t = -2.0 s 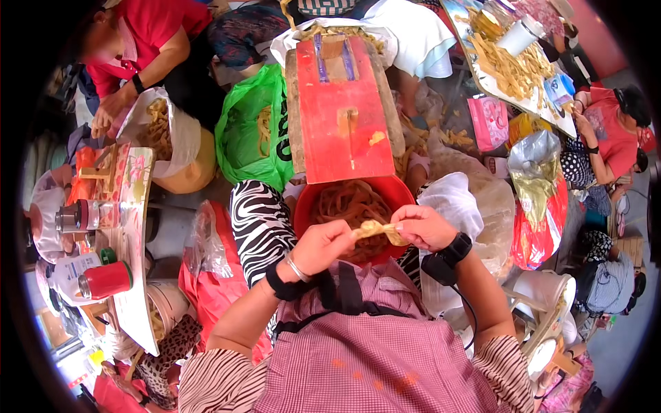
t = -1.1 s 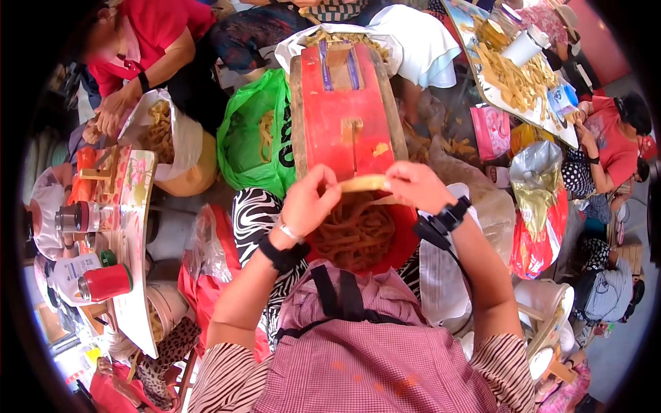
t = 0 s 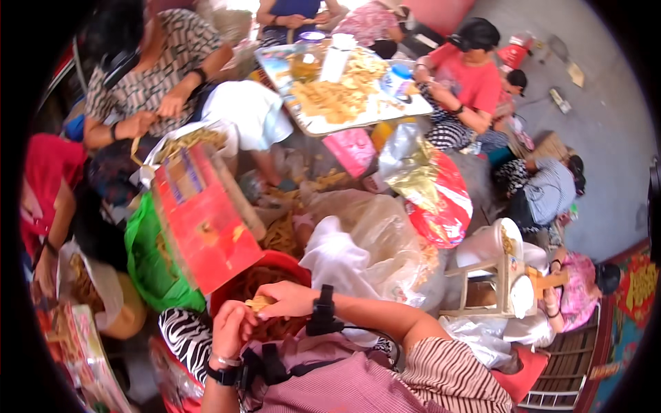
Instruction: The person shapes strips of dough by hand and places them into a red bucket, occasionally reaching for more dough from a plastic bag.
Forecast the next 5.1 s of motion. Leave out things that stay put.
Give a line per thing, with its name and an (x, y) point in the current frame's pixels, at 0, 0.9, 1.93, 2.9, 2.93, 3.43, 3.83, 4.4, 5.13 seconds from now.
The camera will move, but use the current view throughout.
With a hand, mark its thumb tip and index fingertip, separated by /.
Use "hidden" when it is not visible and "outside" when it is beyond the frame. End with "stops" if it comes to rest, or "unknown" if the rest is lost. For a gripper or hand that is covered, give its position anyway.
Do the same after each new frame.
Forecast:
pale yellow dough strip: (257, 304) (266, 307) (269, 302) (275, 306) (273, 306) (232, 239) (247, 264) (265, 289) (276, 307)
left hand: (244, 314)/(250, 310) (266, 309)/(261, 304) (268, 308)/(261, 307) (267, 312)/(267, 313) (264, 312)/(263, 313) (217, 257)/(213, 256) (232, 277)/(230, 268) (241, 302)/(253, 304) (270, 315)/(268, 312)
right hand: (263, 317)/(257, 303) (273, 314)/(266, 307) (275, 302)/(273, 311) (279, 297)/(274, 298) (279, 297)/(274, 298) (248, 234)/(250, 234) (254, 258)/(255, 264) (271, 298)/(267, 292) (278, 314)/(271, 302)

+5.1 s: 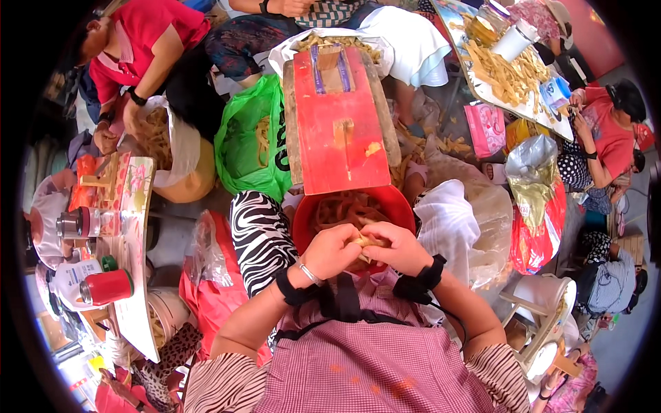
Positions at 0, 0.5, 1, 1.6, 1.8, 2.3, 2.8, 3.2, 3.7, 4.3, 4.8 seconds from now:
pale yellow dough strip: (368, 242) (373, 241) (372, 238) (359, 211) (360, 150) (362, 213) (370, 233) (378, 251) (369, 244) (369, 246) (365, 240)
left hand: (357, 247)/(356, 243) (361, 244)/(360, 234) (347, 239)/(345, 239) (338, 213)/(334, 212) (335, 164)/(331, 163) (340, 210)/(351, 189) (351, 232)/(358, 241) (362, 245)/(370, 234) (361, 242)/(360, 233) (350, 234)/(352, 237) (348, 238)/(343, 237)
right hand: (367, 250)/(364, 235) (381, 239)/(358, 230) (397, 236)/(390, 237) (385, 212)/(382, 213) (378, 157)/(377, 160) (372, 213)/(363, 217) (370, 244)/(364, 232) (379, 228)/(368, 232) (378, 244)/(361, 237) (385, 231)/(384, 233) (380, 225)/(380, 228)

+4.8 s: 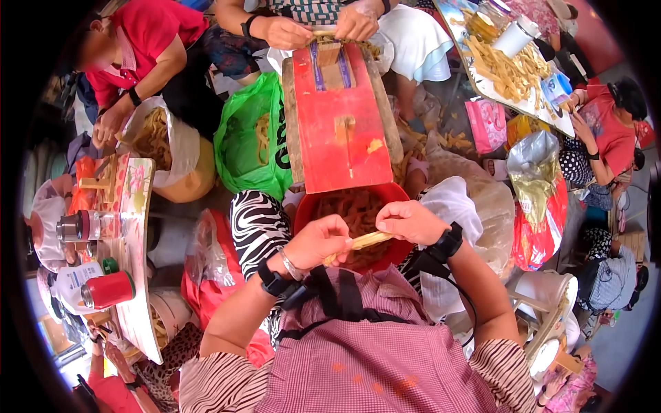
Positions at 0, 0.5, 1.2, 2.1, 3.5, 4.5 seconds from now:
pale yellow dough strip: (368, 240) (386, 139) (368, 236) (367, 247) (361, 160) (359, 229)
left hand: (350, 237)/(345, 237) (331, 165)/(327, 162) (358, 243)/(364, 252) (356, 241)/(353, 235) (341, 168)/(335, 163) (346, 224)/(349, 220)
right hand: (383, 224)/(382, 227) (391, 143)/(395, 148) (372, 241)/(368, 237) (374, 249)/(363, 240) (377, 163)/(378, 161) (363, 240)/(365, 246)

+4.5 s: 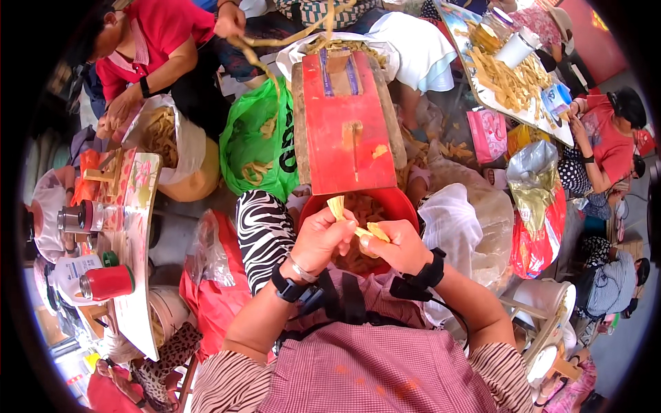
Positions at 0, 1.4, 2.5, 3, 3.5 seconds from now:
pale yellow dough strip: (364, 229) (380, 253) (381, 242) (372, 250) (366, 150)
left hand: (351, 224)/(354, 221) (370, 254)/(376, 239) (360, 244)/(356, 247) (363, 249)/(358, 247) (342, 162)/(337, 161)
right hand: (367, 241)/(369, 247) (387, 235)/(375, 235) (401, 243)/(395, 242) (385, 248)/(379, 243) (385, 154)/(385, 158)

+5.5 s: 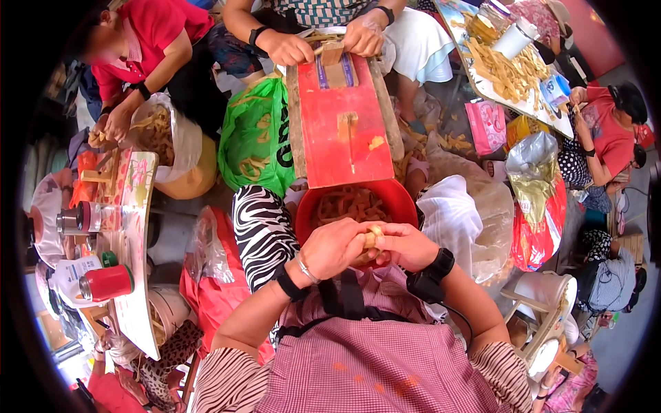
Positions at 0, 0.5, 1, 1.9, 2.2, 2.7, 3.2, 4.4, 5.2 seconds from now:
pale yellow dough strip: (371, 240) (367, 237) (361, 188) (375, 203) (372, 217) (367, 233) (368, 238) (388, 230) (369, 230)
left hand: (369, 241)/(362, 235) (358, 228)/(358, 230) (337, 189)/(332, 187) (359, 239)/(363, 244) (366, 237)/(370, 231) (363, 239)/(361, 230) (361, 236)/(358, 231) (346, 216)/(344, 213) (345, 227)/(359, 207)
right hand: (378, 237)/(362, 232) (390, 232)/(389, 231) (385, 193)/(383, 195) (386, 221)/(369, 207) (379, 222)/(370, 225) (368, 238)/(363, 230) (378, 243)/(361, 240) (406, 227)/(381, 220) (374, 229)/(373, 245)

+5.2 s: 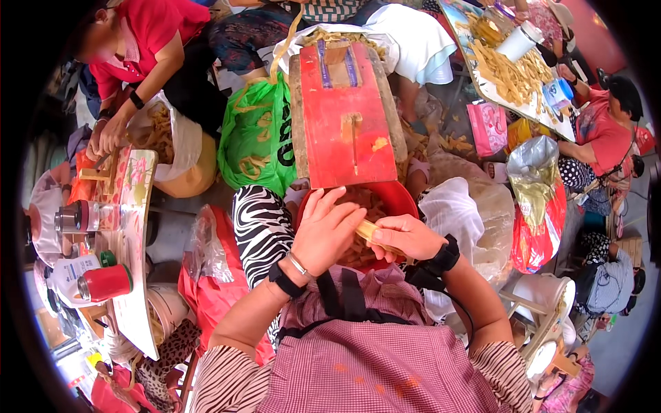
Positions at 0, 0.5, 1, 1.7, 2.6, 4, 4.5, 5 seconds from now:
pale yellow dough strip: (372, 232) (366, 229) (360, 226) (372, 217) (370, 239) (360, 182) (377, 163) (353, 157)
left hand: (347, 229)/(362, 209) (328, 212)/(335, 195) (329, 216)/(337, 197) (356, 217)/(365, 226) (355, 230)/(352, 229) (342, 187)/(336, 184) (334, 176)/(332, 172) (347, 158)/(348, 159)
right hand: (377, 232)/(375, 248) (387, 235)/(364, 241) (382, 237)/(373, 245) (374, 226)/(365, 220) (378, 240)/(360, 238) (380, 183)/(379, 182) (388, 164)/(386, 166) (370, 162)/(368, 157)

